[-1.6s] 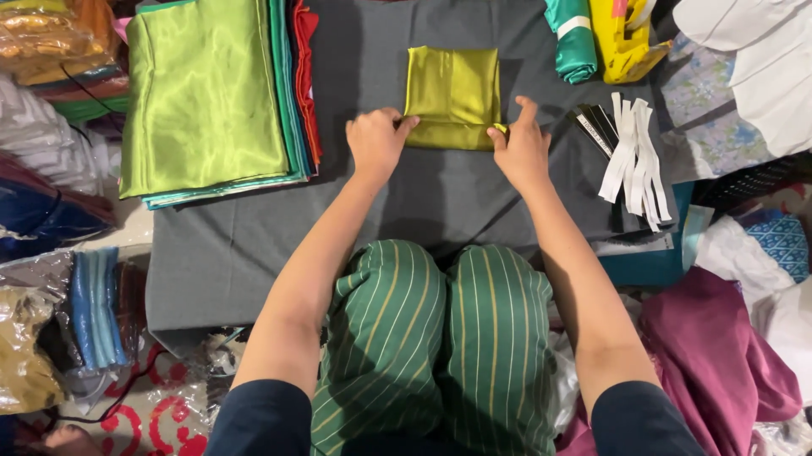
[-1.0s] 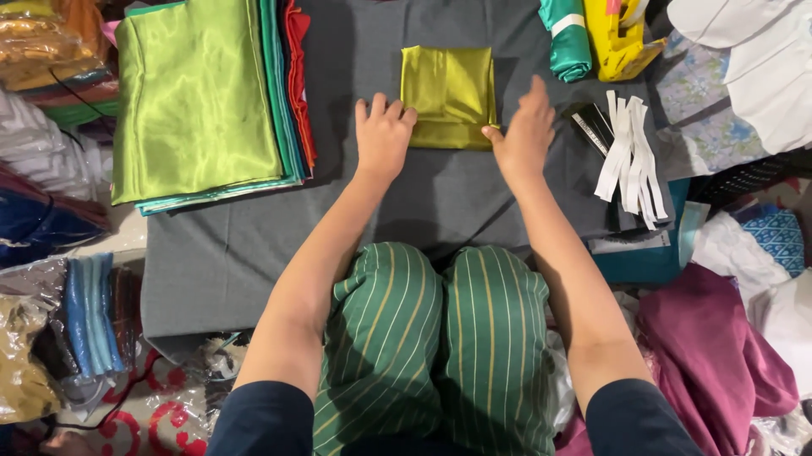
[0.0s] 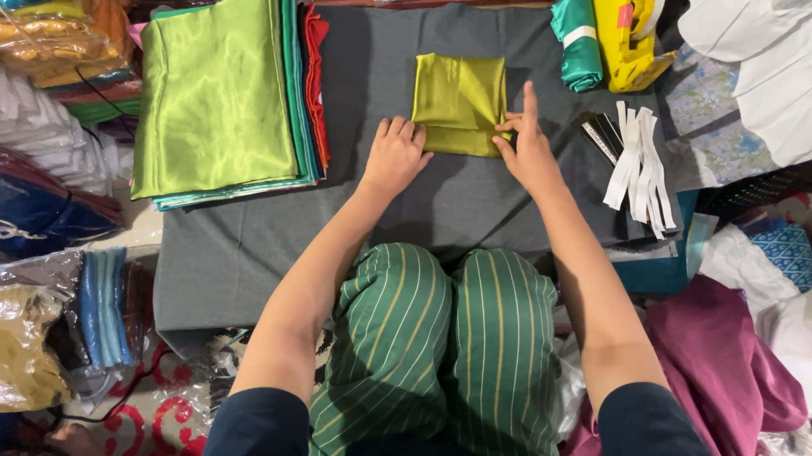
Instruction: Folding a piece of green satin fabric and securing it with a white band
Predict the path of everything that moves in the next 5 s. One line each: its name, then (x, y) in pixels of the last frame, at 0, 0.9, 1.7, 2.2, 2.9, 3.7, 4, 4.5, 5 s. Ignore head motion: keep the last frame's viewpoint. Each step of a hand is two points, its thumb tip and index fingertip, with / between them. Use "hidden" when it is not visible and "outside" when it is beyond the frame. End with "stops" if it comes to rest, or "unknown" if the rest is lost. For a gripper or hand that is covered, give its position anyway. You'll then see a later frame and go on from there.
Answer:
olive green satin cloth: (459, 106) (457, 109) (458, 103) (455, 99) (457, 101) (458, 96) (458, 97) (451, 165) (450, 178)
left hand: (428, 155)/(420, 129) (426, 155)/(419, 130) (429, 133)/(414, 123) (422, 108)/(407, 98) (419, 99)/(410, 94) (420, 126)/(417, 96) (421, 112)/(418, 93) (413, 180)/(412, 162) (417, 206)/(413, 177)
right hand: (497, 138)/(529, 86) (502, 141)/(497, 90) (495, 150)/(506, 95) (495, 122)/(538, 93) (494, 118)/(542, 98) (494, 130)/(498, 82) (498, 136)/(495, 74) (493, 194)/(477, 161) (485, 218)/(478, 169)

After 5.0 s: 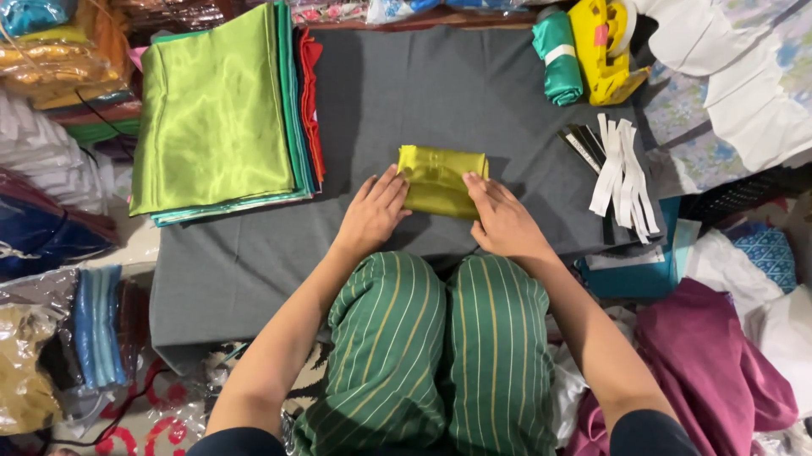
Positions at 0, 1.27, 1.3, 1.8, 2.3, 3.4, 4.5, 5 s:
olive green satin cloth: (441, 181) (446, 172) (446, 171) (446, 170) (451, 171) (446, 166) (452, 160) (451, 157)
left hand: (411, 210)/(406, 181) (421, 187)/(408, 169) (421, 184)/(408, 168) (420, 161)/(397, 157) (429, 165)/(419, 160) (429, 181)/(429, 154) (453, 177)/(435, 141) (447, 177)/(457, 142)
right hand: (477, 219)/(468, 171) (497, 186)/(519, 151) (496, 185)/(521, 150) (490, 173)/(531, 149) (490, 176)/(531, 144) (468, 196)/(476, 142) (473, 157)/(481, 121) (473, 158)/(484, 116)

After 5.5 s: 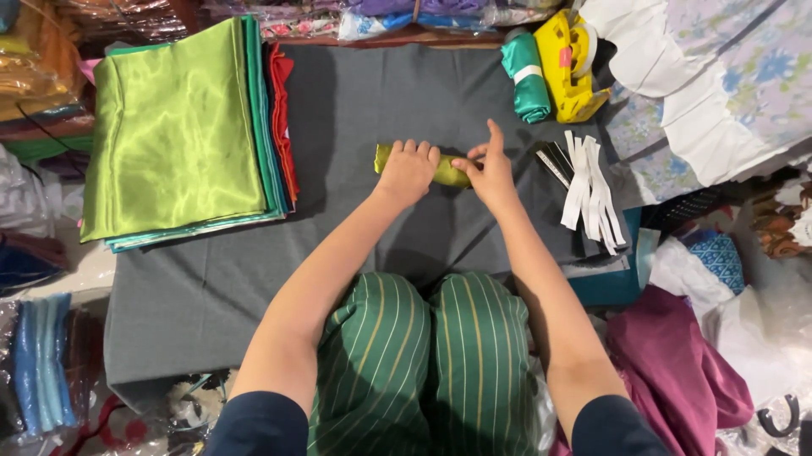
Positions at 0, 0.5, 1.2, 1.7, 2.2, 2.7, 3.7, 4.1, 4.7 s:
olive green satin cloth: (431, 166) (429, 162) (464, 275) (417, 233) (397, 223) (396, 242) (420, 242) (429, 235) (409, 253)
left hand: (420, 184)/(428, 150) (426, 184)/(423, 153) (488, 276)/(491, 269) (428, 203)/(430, 204) (415, 201)/(404, 192) (365, 209)/(368, 205) (450, 265)/(407, 199) (457, 262)/(441, 224) (426, 268)/(398, 221)
right hand: (455, 161)/(493, 124) (461, 132)/(481, 113) (504, 212)/(527, 133) (449, 173)/(454, 134) (427, 276)/(466, 204) (433, 274)/(478, 202) (440, 270)/(518, 173) (456, 268)/(526, 175) (564, 213)/(563, 182)

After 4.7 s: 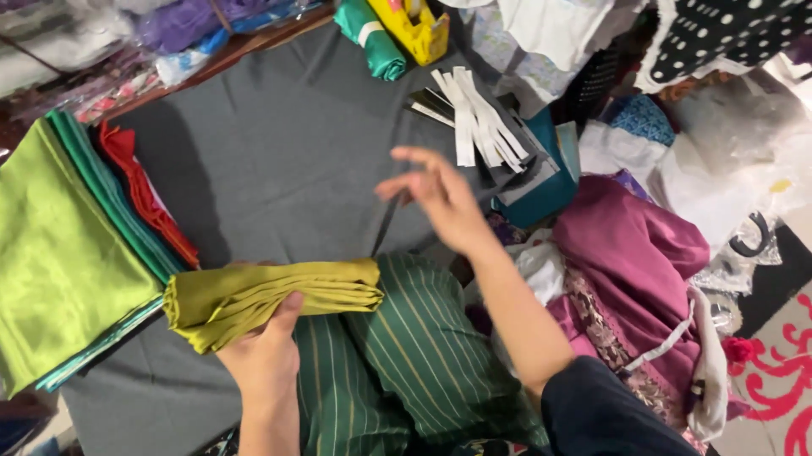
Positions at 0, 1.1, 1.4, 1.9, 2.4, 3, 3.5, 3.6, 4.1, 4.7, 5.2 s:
olive green satin cloth: (273, 296) (271, 290) (275, 284) (256, 300) (275, 300) (307, 289) (309, 278) (300, 291) (307, 280) (297, 275) (259, 266)
white paper band: hidden (467, 93) (363, 142) (262, 229) (245, 255) (282, 223) (242, 262) (241, 281) (253, 263) (264, 304) (315, 284)
left hand: (297, 302)/(249, 271) (291, 297)/(243, 271) (273, 283)/(252, 258) (185, 314)/(228, 272) (250, 315)/(230, 271) (321, 334)/(259, 302) (313, 355)/(198, 314) (315, 342)/(226, 313) (309, 328)/(274, 303) (302, 316)/(266, 288) (271, 298)/(247, 295)
right hand: (410, 184)/(399, 153) (490, 119)/(490, 95) (402, 164)/(416, 121) (300, 295)/(282, 263) (308, 322)/(301, 191) (320, 284)/(322, 198) (302, 303)/(308, 187) (300, 320)/(310, 199) (310, 307)/(324, 188) (312, 282)/(322, 187) (336, 289)/(372, 206)

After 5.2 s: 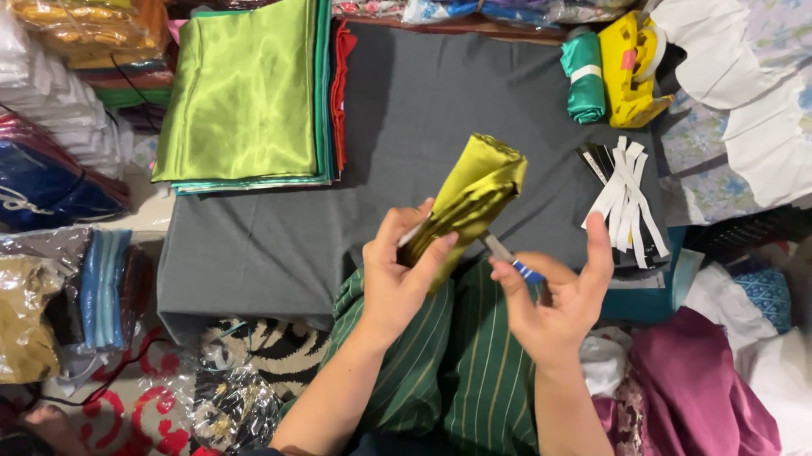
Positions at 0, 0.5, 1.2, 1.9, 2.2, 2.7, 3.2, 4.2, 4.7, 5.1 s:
olive green satin cloth: (464, 206) (492, 220) (501, 231) (497, 235) (494, 232) (488, 226) (496, 224) (492, 216) (487, 235) (483, 236)
white paper band: (499, 250) (465, 248) (478, 250) (459, 240) (475, 247) (493, 251) (483, 240) (473, 222) (464, 249) (458, 247)
left hand: (455, 238)/(437, 222) (479, 260)/(469, 238) (480, 267)/(476, 244) (473, 266)/(476, 254) (479, 268)/(472, 252) (474, 263)/(478, 257) (475, 266)/(480, 240) (476, 255)/(469, 205) (470, 276)/(470, 221) (451, 243)/(462, 223)
right hand: (502, 265)/(605, 220) (488, 261)/(557, 232) (488, 259)/(617, 241) (494, 277)/(553, 249) (509, 246)/(571, 248) (525, 266)/(603, 180) (522, 269)/(591, 201) (477, 228)/(484, 231) (489, 272)/(541, 246) (482, 268)/(525, 232)

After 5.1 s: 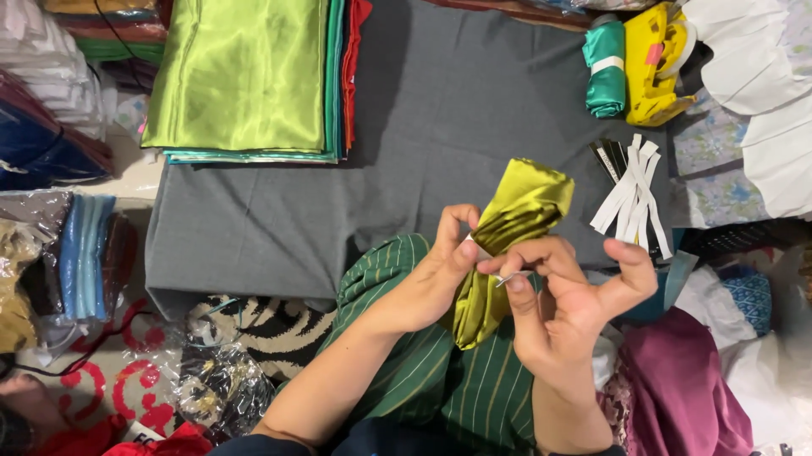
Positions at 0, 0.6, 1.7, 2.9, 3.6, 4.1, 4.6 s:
olive green satin cloth: (505, 241) (495, 231) (483, 224) (479, 231) (474, 212) (482, 221) (480, 227)
white paper band: (480, 251) (474, 246) (471, 255) (532, 241) (477, 264) (490, 245) (486, 247)
left hand: (471, 246)/(481, 224) (482, 251)/(482, 193) (449, 261)/(455, 175) (481, 258)/(468, 186) (494, 262)/(451, 183) (479, 263)/(469, 186) (470, 260)/(473, 195)
right hand: (506, 277)/(559, 244) (480, 284)/(552, 270) (473, 255)/(617, 277) (553, 251)/(635, 223) (471, 271)/(576, 237) (503, 244)/(599, 192) (500, 247)/(615, 199)

